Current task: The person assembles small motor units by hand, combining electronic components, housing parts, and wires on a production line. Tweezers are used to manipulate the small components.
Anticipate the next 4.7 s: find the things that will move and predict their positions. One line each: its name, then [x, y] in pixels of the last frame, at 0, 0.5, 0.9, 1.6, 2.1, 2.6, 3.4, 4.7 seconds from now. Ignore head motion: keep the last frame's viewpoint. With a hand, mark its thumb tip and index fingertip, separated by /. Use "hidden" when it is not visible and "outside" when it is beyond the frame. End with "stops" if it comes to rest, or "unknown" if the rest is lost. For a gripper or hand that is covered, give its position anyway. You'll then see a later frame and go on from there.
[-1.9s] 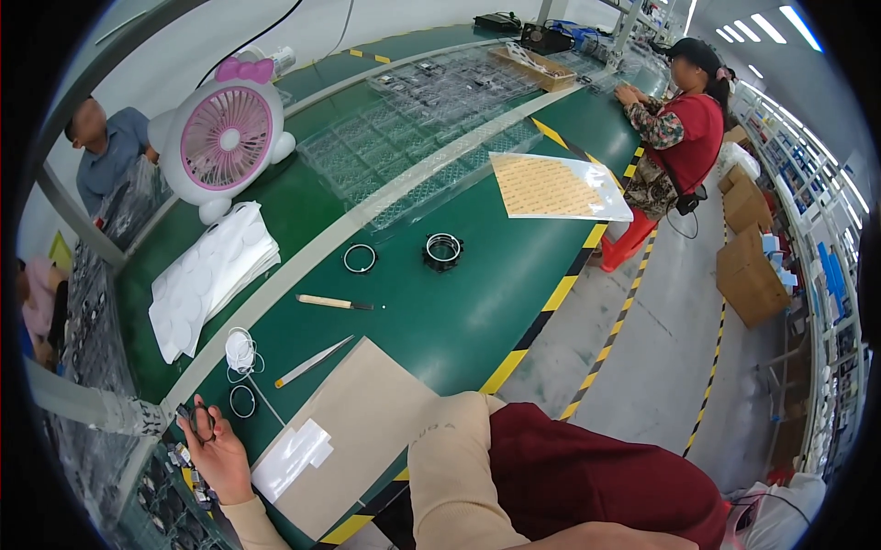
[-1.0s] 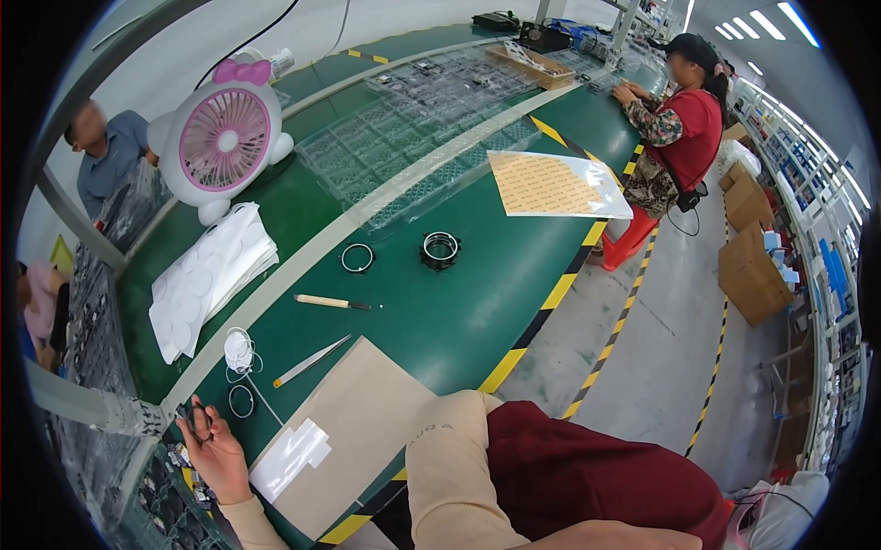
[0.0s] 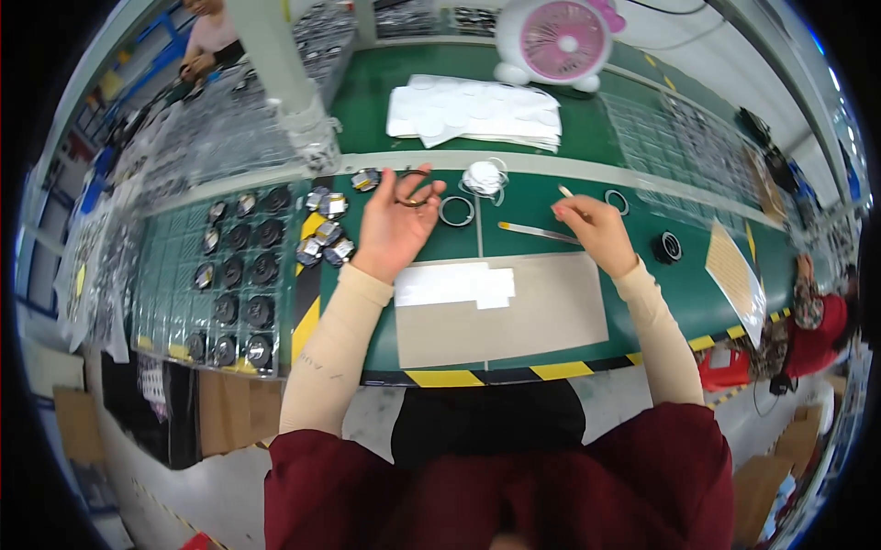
black ring-shaped housing: [412, 188] [414, 186] [420, 184] [429, 182] [443, 192] [461, 205] [457, 281] [457, 294]
round black electronic module with silver battery: [310, 250] [310, 250] [310, 250] [310, 250] [310, 250] [310, 250] [316, 253] [444, 186]
round black electronic module with silver battery: [328, 232] [328, 232] [328, 232] [343, 253] [356, 257] [372, 263] stops
round black electronic module with silver battery: [339, 250] [339, 250] [339, 250] [341, 277] [350, 273] stops
left hand: [386, 168]/[428, 168] [391, 167]/[432, 166] [403, 175]/[435, 166] [439, 198]/[455, 183] [399, 167]/[437, 160] [483, 229]/[457, 184] [310, 259]/[322, 235] [443, 188]/[445, 181]
right hand: [563, 212]/[560, 209] [506, 217]/[503, 211] [388, 201]/[373, 191] [344, 251]/[331, 237] [332, 179]/[321, 160] [506, 193]/[457, 204] [457, 268]/[444, 266] [493, 219]/[494, 187]

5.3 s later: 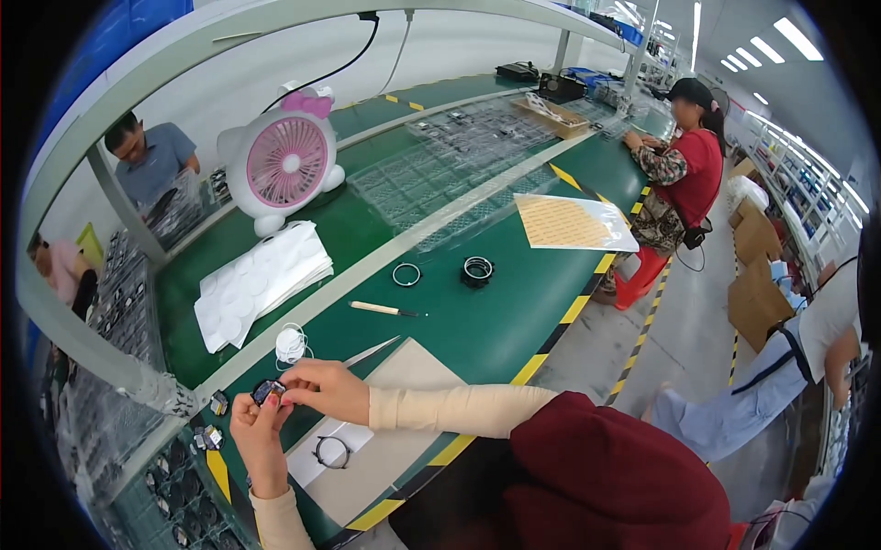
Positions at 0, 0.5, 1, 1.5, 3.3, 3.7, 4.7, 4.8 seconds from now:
metal tweezers with yellow end: [372, 351] [372, 351] [352, 295] [320, 372] [333, 374] [320, 399] [318, 408] [319, 407]
round black electronic module with silver battery: [267, 393] [245, 386] [240, 389] [259, 385] [289, 388] stops
left hand: [266, 398]/[262, 401] [250, 388]/[247, 379] [247, 383]/[247, 374] [268, 385]/[264, 377] [296, 394]/[296, 382] stops
right hand: [288, 395]/[280, 381] [374, 330]/[366, 319] [349, 315]/[341, 306] [322, 373]/[301, 362] [322, 365]/[304, 356] [329, 398]/[303, 395] [332, 413]/[306, 404] [332, 413]/[306, 403]

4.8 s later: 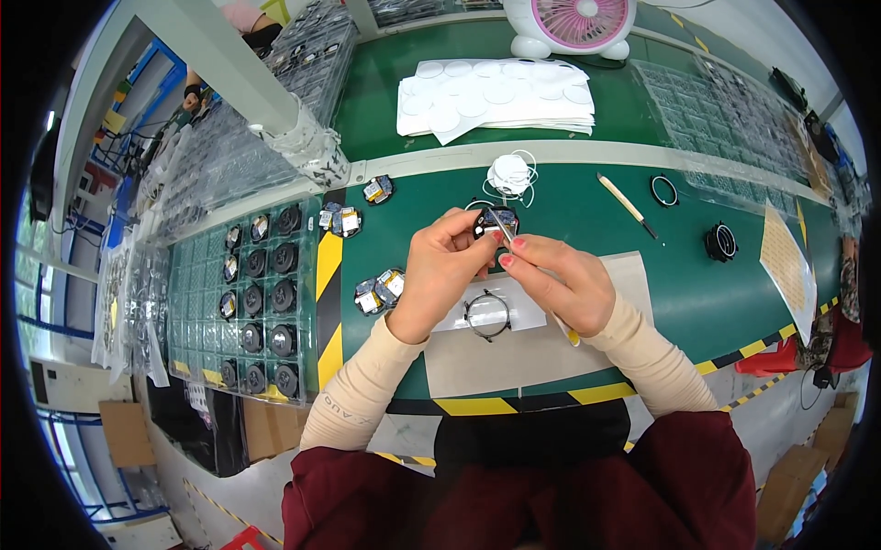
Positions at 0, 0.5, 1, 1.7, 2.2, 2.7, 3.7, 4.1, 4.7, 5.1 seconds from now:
black ring-shaped housing: [486, 313] [486, 313] [486, 313] [486, 313] [486, 313] [486, 313] [486, 313] [494, 312] [475, 274] [519, 270]
metal tweezers with yellow end: [530, 271] [555, 263] [572, 213] [584, 209] [576, 211] hidden hidden hidden [494, 298] [538, 297]
round black electronic module with silver battery: [497, 224] [488, 222] [495, 223] [489, 220] [487, 215] [490, 212] [454, 185] [454, 200] [475, 213] [489, 222]
left hand: [494, 235]/[501, 225] [489, 234]/[494, 220] [495, 233]/[503, 223] [489, 230]/[497, 219] [485, 222]/[495, 211] [487, 219]/[496, 213] [430, 179]/[458, 182] [451, 194]/[463, 194] [477, 230]/[500, 233] [491, 220]/[505, 211]
right hand: [528, 282]/[515, 256] [535, 259]/[523, 244] [572, 202]/[551, 193] [580, 198]/[559, 190] [573, 198]/[553, 193] [576, 227]/[570, 198] [518, 276]/[510, 236] [518, 314]/[508, 309] [513, 288]/[477, 244] [537, 300]/[517, 235]

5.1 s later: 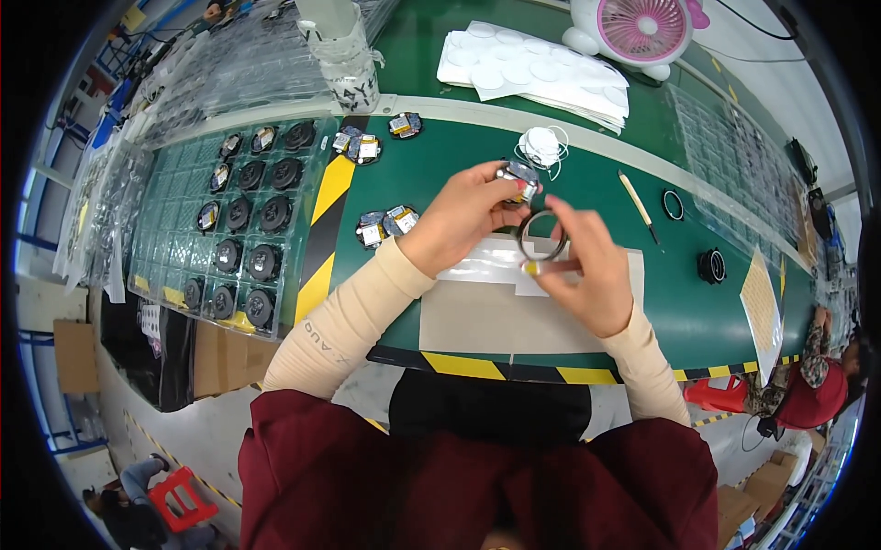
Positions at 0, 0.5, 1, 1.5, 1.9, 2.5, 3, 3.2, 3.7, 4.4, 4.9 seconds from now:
black ring-shaped housing: [542, 235] [528, 281] [528, 281] [528, 281] [528, 281] [550, 253] [535, 218] [530, 225] [532, 230] stops
metal tweezers with yellow end: [552, 267] [655, 231] [620, 208] [622, 192] [639, 185] [590, 213] [551, 236] [548, 244] stops
round black electronic module with silver battery: [518, 184] [518, 195] [522, 203] [531, 218] [523, 201] [506, 177] [528, 223] [524, 226] [528, 234] stops
left hand: [521, 182]/[534, 178] [526, 192]/[536, 186] [538, 204]/[543, 202] [545, 219]/[554, 218] [539, 202]/[550, 200] [505, 167]/[516, 153] [541, 225]/[548, 207] [536, 216]/[538, 207] [537, 225]/[539, 218] stops
right hand: [546, 271]/[549, 202] [645, 207]/[613, 211] [619, 191]/[597, 190] [622, 162]/[598, 184] [649, 151]/[622, 150] [536, 280]/[553, 218] [530, 243]/[549, 189] [522, 253]/[543, 199] [517, 260]/[539, 201] stops

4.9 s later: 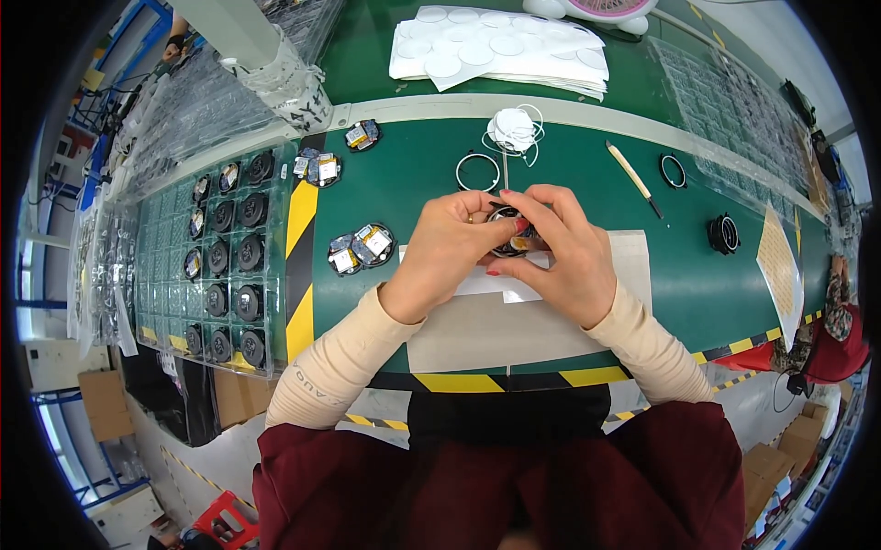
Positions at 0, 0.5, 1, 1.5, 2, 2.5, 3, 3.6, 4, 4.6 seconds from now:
metal tweezers with yellow end: [531, 243] [530, 244] [529, 248] [535, 245] [540, 242] [545, 239] [547, 244] [545, 246] [544, 248] [546, 255]
left hand: [514, 219]/[519, 211] [514, 220]/[519, 212] [513, 229]/[511, 202] [515, 217]/[501, 177] [516, 227]/[512, 177] stops

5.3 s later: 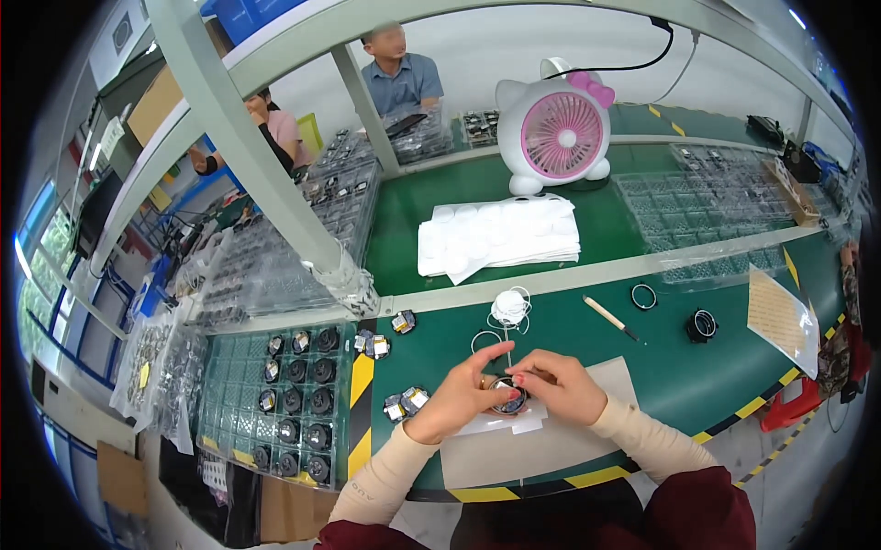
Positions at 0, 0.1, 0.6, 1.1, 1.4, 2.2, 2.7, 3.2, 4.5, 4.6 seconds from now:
black ring-shaped housing: [509, 395] [510, 396] [514, 403] [505, 385] [504, 377] [519, 360] [520, 359] [493, 351] stops
metal tweezers with yellow end: [542, 374] [542, 364] [539, 364] [549, 360] [555, 358] [570, 351] [564, 364] [556, 336] [544, 354] [543, 354]
round black electronic module with silver battery: [509, 396] [510, 396] [514, 403] [505, 385] [504, 378] [519, 360] [520, 360] [493, 351] stops
left hand: [511, 390]/[509, 344] [515, 396]/[515, 346] [520, 400]/[519, 349] [511, 387]/[507, 337] [508, 370]/[508, 339] [516, 373]/[518, 335] [516, 368]/[518, 333] [492, 349]/[497, 326] [502, 353]/[504, 328] [501, 351]/[502, 328]
right hand: [513, 394]/[512, 369] [519, 375]/[516, 374] [516, 378]/[517, 380] [509, 401]/[512, 369] [504, 412]/[504, 355] [532, 357]/[524, 342] [535, 357]/[529, 340] [543, 352]/[543, 318] [521, 360]/[517, 340] [521, 360]/[518, 341]

